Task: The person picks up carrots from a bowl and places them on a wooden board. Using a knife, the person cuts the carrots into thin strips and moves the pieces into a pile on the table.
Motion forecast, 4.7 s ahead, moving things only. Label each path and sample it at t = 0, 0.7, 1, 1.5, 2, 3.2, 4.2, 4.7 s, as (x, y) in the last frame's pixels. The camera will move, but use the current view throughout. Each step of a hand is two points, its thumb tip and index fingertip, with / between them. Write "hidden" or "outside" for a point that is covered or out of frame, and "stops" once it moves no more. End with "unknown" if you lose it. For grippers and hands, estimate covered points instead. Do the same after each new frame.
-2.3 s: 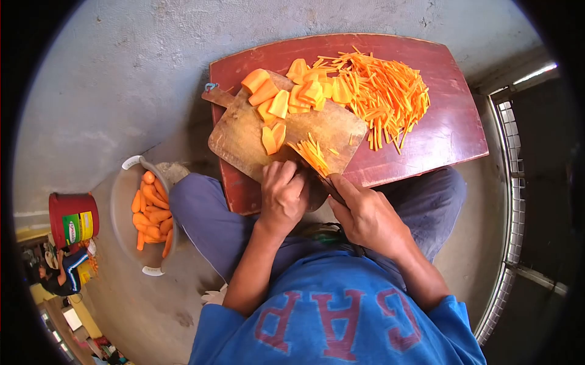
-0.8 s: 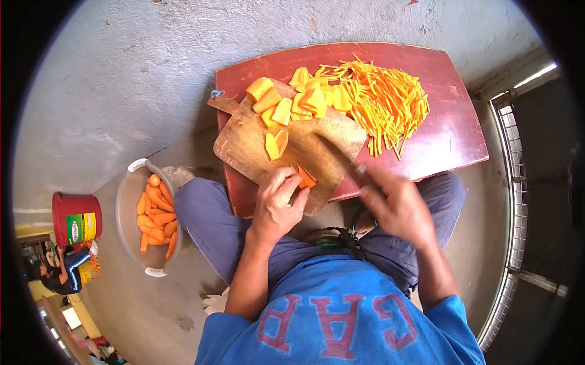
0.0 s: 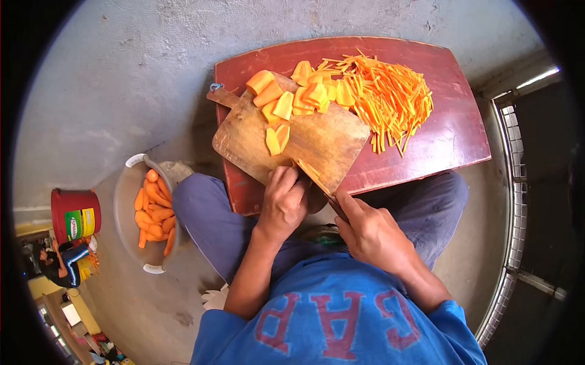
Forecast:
kitchen knife: (326, 194) (325, 192) (327, 192) (324, 199) (322, 201) (313, 188) (334, 159) (329, 175)
flat carrot slice: (283, 136) (283, 136) (283, 136) (283, 136) (283, 136) (283, 136) (286, 139) (308, 170)
tapered carrot slice: (272, 141) (272, 141) (272, 141) (272, 141) (272, 141) (272, 141) (276, 131) (284, 153)
left hand: (303, 191)/(308, 180) (304, 191)/(309, 177) (302, 189)/(307, 178) (295, 188)/(301, 179) (297, 190)/(304, 181) (293, 189)/(298, 183) (290, 149)/(282, 132) (308, 181)/(303, 164)
right hand: (338, 222)/(336, 197) (336, 221)/(334, 193) (339, 221)/(337, 197) (338, 229)/(336, 201) (333, 227)/(335, 207) (329, 217)/(326, 194) (345, 184)/(346, 161) (344, 202)/(342, 185)

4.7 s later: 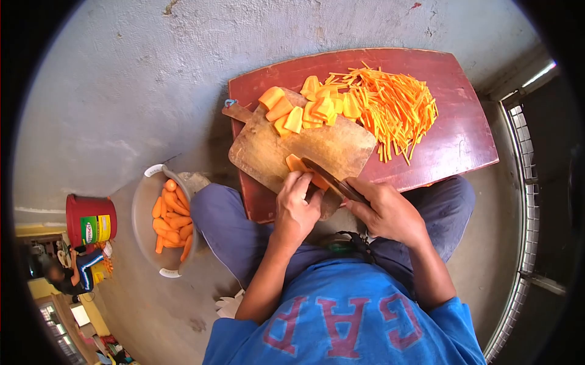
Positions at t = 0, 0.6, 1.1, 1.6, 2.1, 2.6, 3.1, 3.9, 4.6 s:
kitchen knife: (335, 183) (345, 201) (337, 198) (340, 198) (333, 189) (335, 195) (331, 191) (340, 201) (341, 195)
left hand: (318, 190)/(313, 174) (323, 196)/(321, 178) (323, 194)/(326, 179) (312, 198)/(320, 175) (310, 196)/(320, 177) (311, 198)/(320, 177) (310, 198)/(318, 181) (309, 194)/(317, 181) (314, 185)/(314, 177)
right hand: (350, 208)/(348, 193) (360, 236)/(358, 207) (349, 227)/(350, 206) (350, 228)/(350, 203) (346, 217)/(343, 190) (348, 221)/(344, 198) (344, 220)/(341, 196) (352, 228)/(353, 210) (357, 225)/(355, 206)

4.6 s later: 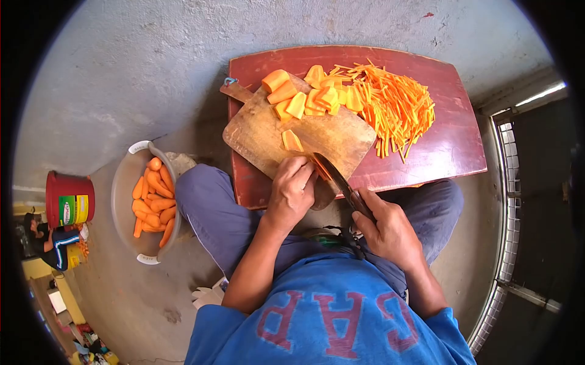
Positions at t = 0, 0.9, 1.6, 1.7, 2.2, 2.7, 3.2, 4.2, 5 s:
kitchen knife: (343, 184) (335, 195) (401, 139) (399, 142) (385, 160) (418, 126) (348, 168) (332, 182) (314, 166)
tapered carrot slice: (292, 141) (292, 141) (292, 141) (292, 141) (292, 141) (292, 141) (304, 154) hidden hidden
left hand: (312, 172)/(314, 164) (307, 176)/(313, 168) (323, 168)/(327, 159) (328, 169)/(334, 159) (305, 179)/(305, 164) (328, 177)/(331, 169) (304, 161)/(304, 146) (308, 178)/(316, 164) (303, 179)/(308, 170)
right hand: (358, 216)/(356, 196) (348, 225)/(347, 200) (401, 158)/(406, 139) (399, 163)/(402, 141) (396, 189)/(393, 171) (422, 147)/(421, 135) (363, 202)/(361, 168) (342, 214)/(343, 181) (331, 205)/(330, 171)

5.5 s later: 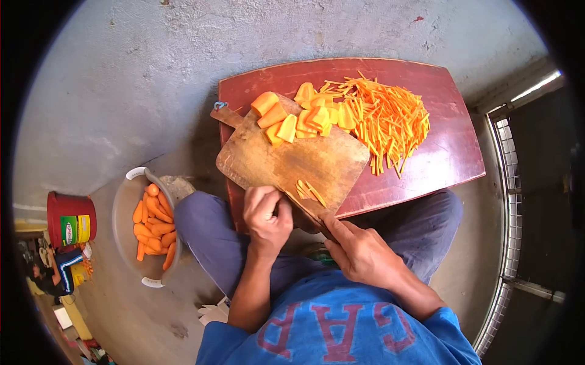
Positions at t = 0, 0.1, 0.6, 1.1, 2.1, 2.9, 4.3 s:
kitchen knife: (314, 216) (317, 212) (378, 150) (364, 165) (355, 184) (352, 190) (377, 158)
thick stack of carrot slices: (317, 118) (317, 118) (317, 118) (321, 119) (304, 167) (304, 179) (304, 179)
small stack of carrot slabs: hidden hidden hidden hidden (312, 133) (313, 130) (289, 171)
left hand: (279, 196)/(283, 193) (278, 194)/(278, 192) (297, 139)/(298, 115) (322, 131)/(323, 106) (306, 178)/(304, 152) (304, 142)/(309, 120) (282, 171)/(279, 161)
right hand: (328, 246)/(324, 210) (339, 237)/(335, 205) (388, 181)/(388, 156) (377, 201)/(374, 173) (372, 220)/(366, 193) (367, 227)/(359, 201) (395, 179)/(390, 159)

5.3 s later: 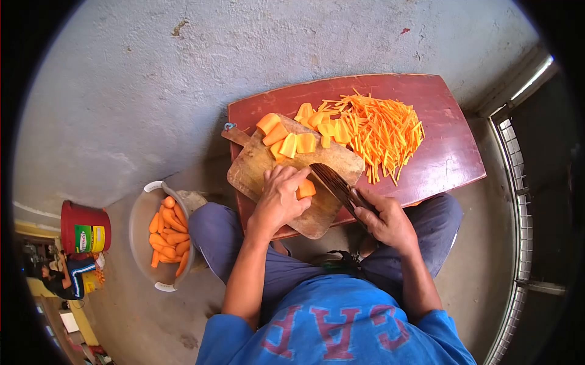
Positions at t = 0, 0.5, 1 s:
kitchen knife: (342, 189) (341, 189) (327, 206)
thick stack of carrot slices: (304, 188) (280, 189) (303, 199)
left hand: (306, 201)/(307, 169) (283, 198)/(279, 177) (307, 210)/(300, 188)
right hand: (358, 211)/(355, 189) (357, 212)/(354, 189) (339, 232)/(338, 205)

